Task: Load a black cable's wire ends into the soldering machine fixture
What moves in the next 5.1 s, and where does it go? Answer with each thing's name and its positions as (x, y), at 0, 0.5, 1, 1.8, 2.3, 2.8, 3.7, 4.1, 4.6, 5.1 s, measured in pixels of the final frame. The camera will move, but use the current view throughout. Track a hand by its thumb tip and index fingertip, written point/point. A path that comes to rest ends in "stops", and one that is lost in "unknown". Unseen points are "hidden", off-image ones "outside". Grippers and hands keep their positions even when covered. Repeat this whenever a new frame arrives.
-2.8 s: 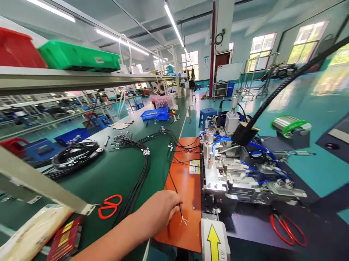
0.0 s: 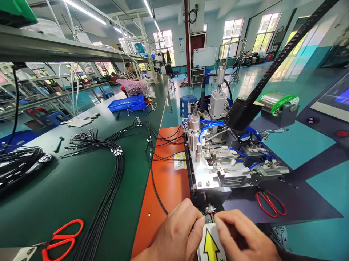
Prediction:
left hand: (199, 221)/(200, 225) (201, 225)/(201, 227) (200, 225)/(201, 226) (201, 226)/(197, 235) (203, 225)/(199, 232) (203, 230)/(200, 234) (191, 216)/(206, 210) (192, 215)/(203, 210) stops
right hand: (209, 212)/(208, 206) (218, 214)/(210, 208) (215, 215)/(208, 211) (217, 212)/(214, 210) (218, 225)/(211, 214) (217, 217)/(217, 223) (216, 209)/(216, 212) (219, 207)/(220, 212) (216, 205)/(217, 212) (215, 210)/(217, 211)

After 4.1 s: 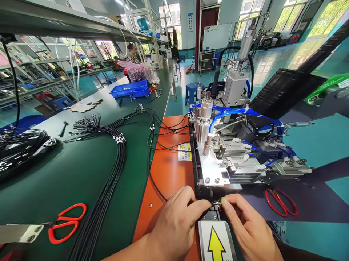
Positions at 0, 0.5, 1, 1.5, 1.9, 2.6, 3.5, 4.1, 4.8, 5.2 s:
right hand: (226, 204)/(226, 208) (223, 203)/(223, 209) (221, 207)/(222, 206) (221, 206)/(221, 206) (222, 206)/(221, 205) (227, 204)/(223, 207) (225, 209)/(223, 212) (223, 210)/(224, 215) (224, 206)/(220, 194) (224, 207)/(221, 195)

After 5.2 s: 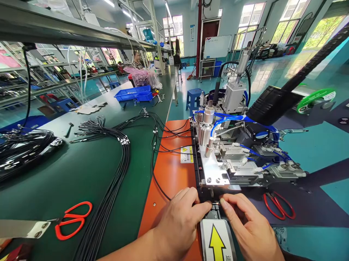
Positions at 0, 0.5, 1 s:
left hand: (200, 212)/(212, 207) (198, 213)/(213, 206) (199, 210)/(202, 213)
right hand: (224, 207)/(221, 196) (222, 201)/(222, 207) (221, 199)/(220, 208)

